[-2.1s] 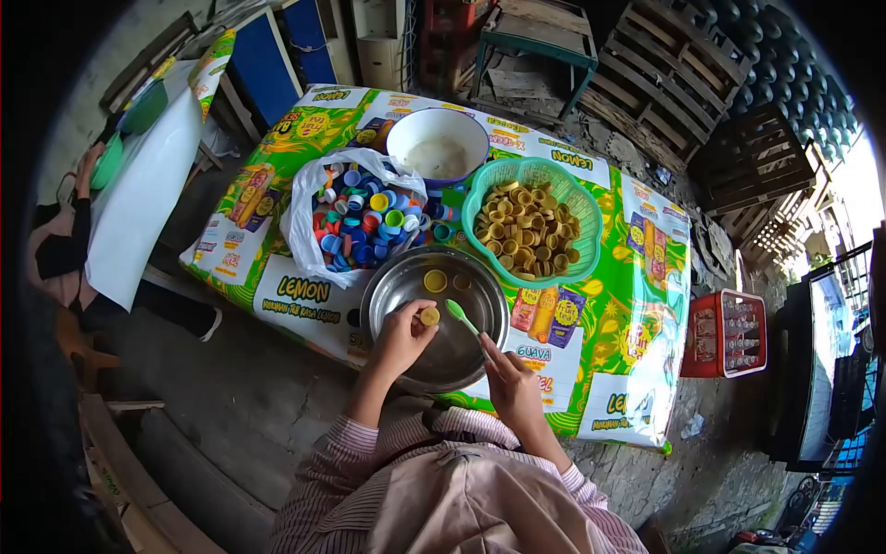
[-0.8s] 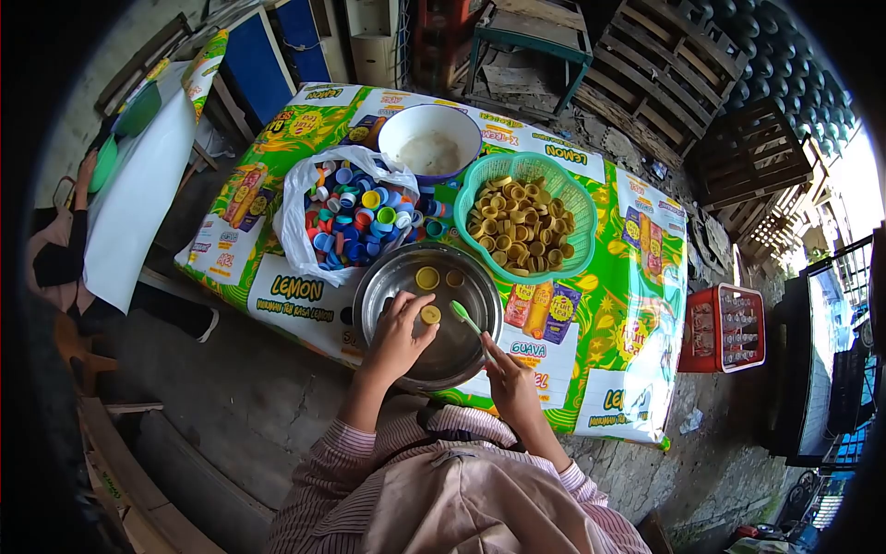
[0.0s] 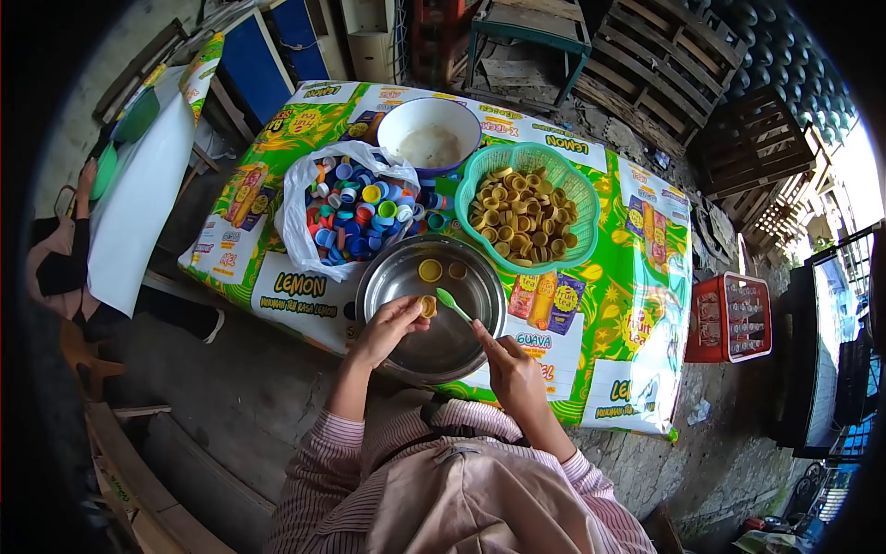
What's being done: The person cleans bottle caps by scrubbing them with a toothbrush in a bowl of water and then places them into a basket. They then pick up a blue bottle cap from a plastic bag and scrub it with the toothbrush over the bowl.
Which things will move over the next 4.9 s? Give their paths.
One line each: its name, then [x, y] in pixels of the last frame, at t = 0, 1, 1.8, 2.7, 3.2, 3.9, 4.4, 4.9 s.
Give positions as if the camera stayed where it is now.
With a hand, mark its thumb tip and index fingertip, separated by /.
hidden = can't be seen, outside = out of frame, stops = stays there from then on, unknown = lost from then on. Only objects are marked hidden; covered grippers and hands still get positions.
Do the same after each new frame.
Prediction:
green toothbrush: [462, 314] [497, 318] [466, 308] [463, 300] [465, 294] [461, 301] stops
gold bottle cap: [428, 306] [438, 312] [433, 294] [433, 283] stops
left hand: [417, 305]/[432, 300] [437, 318]/[439, 301] [430, 280]/[438, 294] [436, 275]/[439, 275] [431, 268]/[436, 284] [436, 264]/[427, 296] [440, 268]/[434, 285] [432, 264]/[427, 287]
right hand: [487, 356]/[476, 322] [514, 362]/[510, 330] [496, 344]/[480, 315] [481, 345]/[475, 309] [496, 340]/[479, 300] [489, 344]/[474, 307] [485, 342]/[478, 306] [488, 349]/[472, 314]

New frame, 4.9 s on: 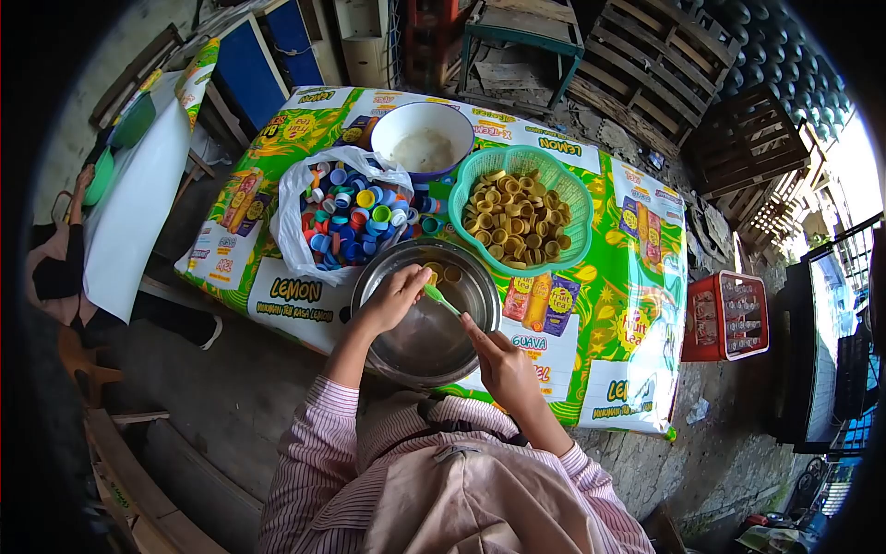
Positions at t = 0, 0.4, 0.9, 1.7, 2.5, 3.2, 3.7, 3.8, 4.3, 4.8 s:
green toothbrush: [453, 309] [468, 318] [478, 310] [485, 318] [494, 328] [465, 309] [466, 311] [459, 320] stops
gold bottle cap: [426, 283] [418, 304] [419, 287] [415, 300] [430, 305] [427, 285] [426, 289] [424, 291] [421, 295] [414, 294]
left hand: [426, 268]/[422, 290] [420, 312]/[419, 293] [420, 300]/[418, 273] [396, 309]/[419, 277] [421, 323]/[431, 283] [422, 300]/[432, 270] [421, 305]/[432, 278] [419, 305]/[429, 280] [414, 308]/[423, 283] [409, 309]/[416, 280]
right hand: [483, 352]/[466, 317] [496, 357]/[480, 325] [505, 355]/[492, 320] [506, 364]/[500, 329] [517, 374]/[511, 340] [491, 362]/[484, 317] [486, 358]/[480, 320] [481, 362]/[474, 327] stops

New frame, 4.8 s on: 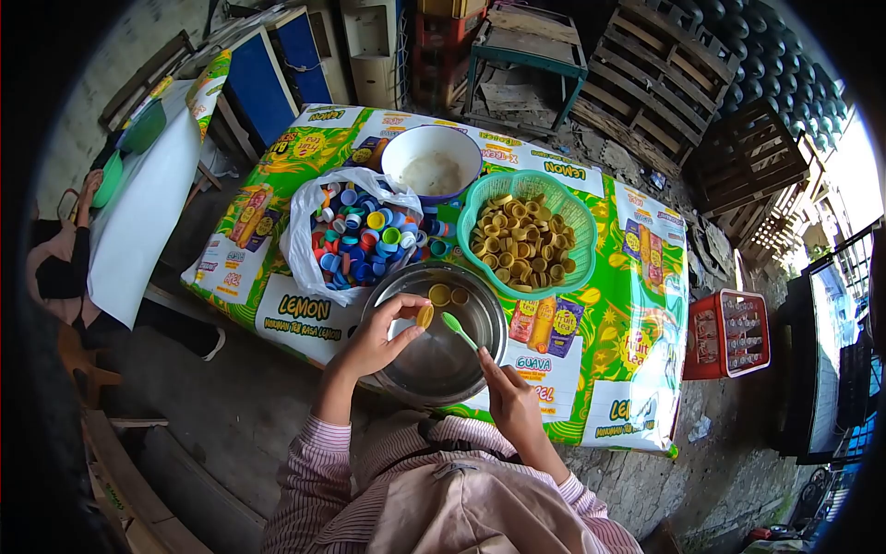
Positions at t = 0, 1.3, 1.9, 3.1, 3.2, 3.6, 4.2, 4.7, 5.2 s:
green toothbrush: [469, 341] [511, 347] [501, 347] [491, 343] [492, 346] [469, 354] [485, 339] [490, 351] [489, 356]
gold bottle cap: [425, 316] [439, 343] [429, 329] [426, 318] [428, 323] [433, 323] [420, 315] [434, 323] [434, 347]
left hand: [419, 330]/[426, 303] [433, 348]/[438, 332] [431, 343]/[435, 327] [420, 330]/[426, 307] [420, 336]/[428, 307] [427, 338]/[434, 307] [397, 314]/[429, 298] [426, 329]/[439, 309] [438, 358]/[436, 338]
right hand: [488, 381]/[482, 349] [524, 386]/[524, 356] [516, 386]/[516, 356] [510, 384]/[505, 353] [511, 389]/[506, 358] [494, 395]/[487, 360] [504, 380]/[500, 348] [509, 384]/[503, 353] [509, 395]/[505, 363]

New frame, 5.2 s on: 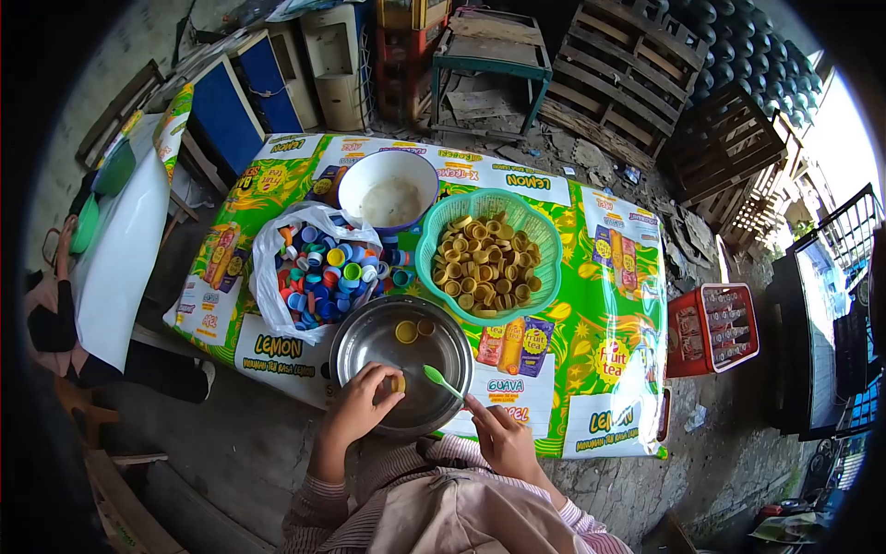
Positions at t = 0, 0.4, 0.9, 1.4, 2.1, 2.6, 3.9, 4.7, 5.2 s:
green toothbrush: [451, 389] [504, 400] [472, 395] [474, 398] [449, 379] [449, 377] [439, 374] stops
dark gold bottle cap: [426, 327] [426, 327] [426, 327] [420, 340] [410, 360] [401, 360] [379, 352] [381, 361] [376, 361]
left hand: [401, 395]/[398, 375] [498, 276]/[496, 251] [397, 337]/[401, 323] [422, 345]/[424, 338] [420, 368]/[419, 352] [397, 367]/[405, 349] [367, 356]/[384, 331] [369, 366]/[382, 343] [363, 366]/[382, 337]
right hand: [476, 424]/[467, 396] [507, 430]/[514, 401] [486, 427]/[489, 398] [487, 432]/[489, 405] [465, 414]/[465, 386] [465, 411]/[464, 383] [458, 418]/[456, 384] stops

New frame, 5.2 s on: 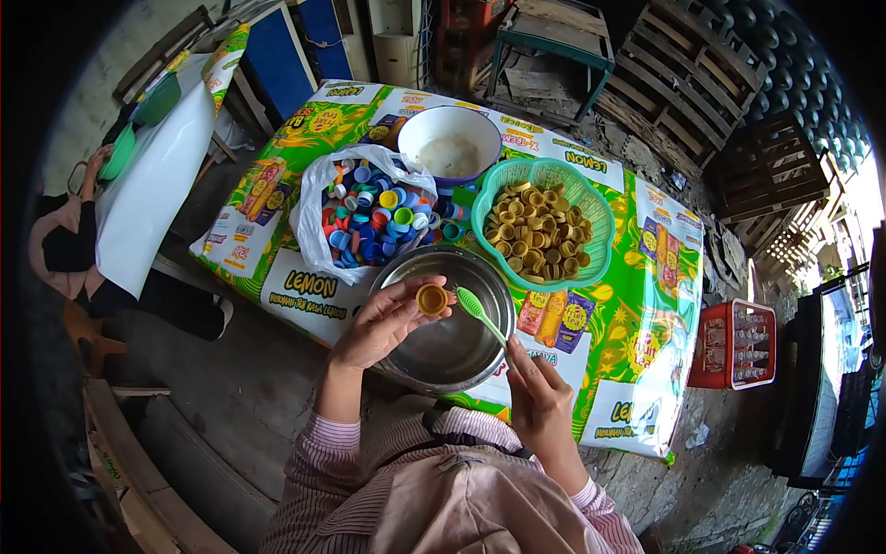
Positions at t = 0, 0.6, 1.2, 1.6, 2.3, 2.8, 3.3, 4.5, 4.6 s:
green toothbrush: [490, 324] [499, 319] [505, 336] [499, 343] [521, 344] [526, 360] [504, 356] [482, 320] [461, 329]
dark gold bottle cap: [432, 299] [435, 310] [447, 315] [450, 312] [472, 308] hidden hidden hidden hidden
wide yellow bottle cap: [434, 284] [434, 284] [434, 284] [434, 284] [434, 284] [436, 282] [438, 280] [443, 313] [441, 309]
left hand: [416, 303]/[440, 277] [433, 324]/[435, 303] [432, 319]/[450, 293] [436, 322]/[453, 287] [468, 313]/[477, 299] [481, 267]/[483, 242] [434, 301]/[435, 287] [429, 308]/[444, 312] [424, 308]/[441, 313]
right hand: [508, 376]/[507, 335] [520, 361]/[514, 330] [522, 381]/[525, 344] [517, 393]/[517, 355] [533, 386]/[537, 355] [532, 398]/[542, 368] [513, 394]/[521, 364] [492, 364]/[491, 331] [483, 373]/[478, 341]

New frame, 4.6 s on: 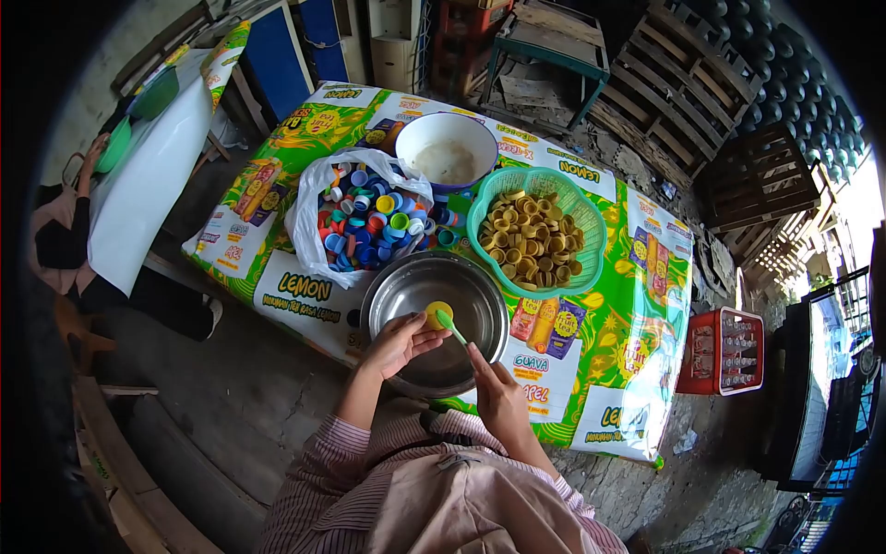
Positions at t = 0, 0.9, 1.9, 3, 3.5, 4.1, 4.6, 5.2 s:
green toothbrush: [457, 334] [483, 328] [458, 343] [476, 329] [485, 331] [481, 331] [473, 324] [484, 316]
wide yellow bottle cap: [439, 314] [445, 325] [444, 315] [420, 315] [433, 318] [442, 309] [449, 299] [429, 296]
left hand: [420, 313]/[437, 318] [445, 341]/[436, 310] [440, 333]/[390, 263] [428, 328]/[435, 299] [433, 330]/[441, 301] [423, 303]/[450, 287] [437, 310]/[451, 275] [405, 282]/[438, 280]
right hand: [478, 377]/[474, 346] [498, 369]/[496, 335] [479, 390]/[475, 351] [497, 375]/[491, 339] [504, 373]/[496, 341] [502, 380]/[497, 344] [485, 373]/[487, 337] [493, 371]/[502, 328]

